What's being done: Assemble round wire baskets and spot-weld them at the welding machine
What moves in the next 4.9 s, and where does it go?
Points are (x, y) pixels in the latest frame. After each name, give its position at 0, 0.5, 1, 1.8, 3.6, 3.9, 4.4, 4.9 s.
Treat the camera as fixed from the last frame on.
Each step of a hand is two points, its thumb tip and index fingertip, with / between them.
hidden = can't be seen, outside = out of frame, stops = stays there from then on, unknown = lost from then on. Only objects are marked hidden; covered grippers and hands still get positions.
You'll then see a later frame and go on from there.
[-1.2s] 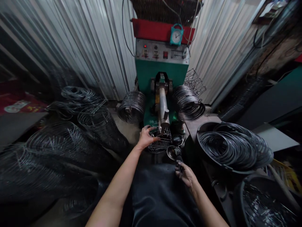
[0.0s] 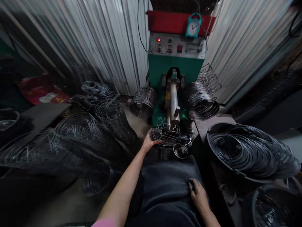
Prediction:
round wire grid basket form: (168, 137) (168, 153) (170, 154) (169, 144) (167, 137) (168, 142) (172, 152) (171, 154)
welded wire ring frame: (168, 132) (169, 149) (170, 149) (169, 139) (167, 133) (168, 138) (172, 148) (171, 150)
bunch of short wire pins: (192, 185) (179, 157) (175, 159) (174, 147) (197, 168) (194, 175) (179, 151) (177, 161)
left hand: (161, 140)/(153, 128) (164, 161)/(164, 139) (166, 159)/(167, 143) (165, 147)/(166, 135) (161, 141)/(153, 130) unknown
right hand: (189, 184)/(187, 181) (177, 163)/(175, 158) (173, 160)/(168, 156) (173, 149)/(167, 146) (199, 164)/(197, 163) (190, 171)/(190, 170) (176, 156)/(176, 153) (173, 163)/(169, 158)

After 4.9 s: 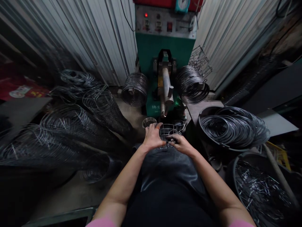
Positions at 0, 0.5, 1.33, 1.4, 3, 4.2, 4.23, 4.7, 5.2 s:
round wire grid basket form: (167, 135) (165, 131) (163, 127) (163, 127) hidden (162, 136) (162, 136) hidden hidden
welded wire ring frame: (167, 131) (165, 127) (163, 122) (163, 122) hidden (163, 133) (163, 132) hidden hidden
bunch of short wire pins: (173, 140) (169, 136) (167, 125) (167, 126) (186, 142) (189, 161) (189, 161) (192, 155) (194, 158)
left hand: (165, 142)/(163, 124) (163, 137)/(161, 119) (163, 127)/(160, 113) (164, 127)/(160, 112) unknown
right hand: (169, 142)/(165, 139) (167, 136)/(164, 136) (167, 126)/(164, 126) (167, 126)/(164, 125) (186, 138)/(186, 137) (187, 159)/(188, 157) (187, 159)/(187, 157) (189, 148)/(190, 150) (191, 160)/(188, 157)

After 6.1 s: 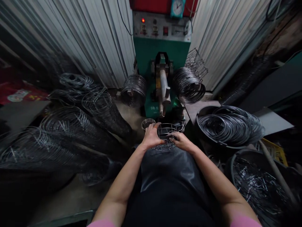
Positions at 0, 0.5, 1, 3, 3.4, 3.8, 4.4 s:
round wire grid basket form: (166, 136) (165, 134) (163, 127) hidden (160, 130) (164, 131) (164, 129)
welded wire ring frame: (166, 131) (165, 130) (162, 123) hidden (160, 126) (164, 128) (164, 125)
bunch of short wire pins: (172, 137) (171, 137) (167, 130) (186, 140) (175, 139) (168, 134) (167, 133)
left hand: (165, 142)/(161, 123) (165, 141)/(161, 122) (162, 133)/(158, 116) unknown
right hand: (169, 139)/(166, 137) (169, 139)/(165, 137) (167, 132)/(163, 130) (183, 140)/(182, 138) (175, 142)/(172, 138) (168, 136)/(165, 134) (166, 135)/(162, 133)

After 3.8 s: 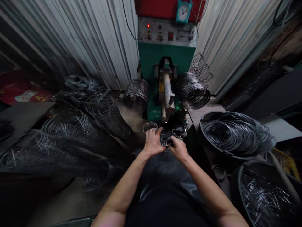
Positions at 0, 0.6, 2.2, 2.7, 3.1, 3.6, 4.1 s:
round wire grid basket form: (167, 139) (166, 136) (165, 125) (166, 133) (165, 132) (167, 132) (165, 136)
welded wire ring frame: (167, 135) (166, 132) (165, 121) (166, 127) (165, 127) (163, 123) (153, 135)
bunch of short wire pins: (171, 141) (170, 141) (190, 155) (187, 141) (185, 129) hidden hidden
left hand: (164, 146)/(163, 128) (163, 142)/(162, 125) (165, 126)/(159, 113) (165, 134)/(161, 118) (166, 125)/(161, 117) (159, 112)/(157, 114) (152, 138)/(153, 137)
right hand: (170, 144)/(167, 141) (168, 143)/(164, 141) (187, 152)/(184, 152) unknown

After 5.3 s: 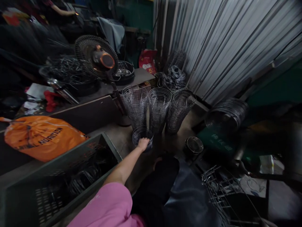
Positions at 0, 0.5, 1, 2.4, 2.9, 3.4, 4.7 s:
left hand: (149, 144)/(148, 141) (149, 150)/(148, 147) (171, 153)/(170, 148) (205, 204)/(201, 184) unknown

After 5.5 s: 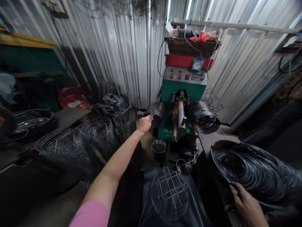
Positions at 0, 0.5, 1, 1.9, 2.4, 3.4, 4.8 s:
large wire ring: (215, 201) (176, 187) (169, 190) (167, 191) stops
thin wire ring: (150, 120) (135, 194) (146, 183) (140, 185) (140, 188) (147, 182) (144, 186)
left hand: (151, 119)/(151, 118) (147, 174)/(148, 175) (156, 171)/(157, 179) (155, 182)/(154, 175) (157, 208)/(154, 175) (159, 178)/(158, 173) (159, 205)/(156, 174)
right hand: (231, 188)/(228, 183) (193, 172)/(191, 172) (186, 187)/(184, 187) (184, 185)/(182, 182) (183, 190)/(182, 183) (187, 186)/(186, 182) (185, 189)/(183, 185)

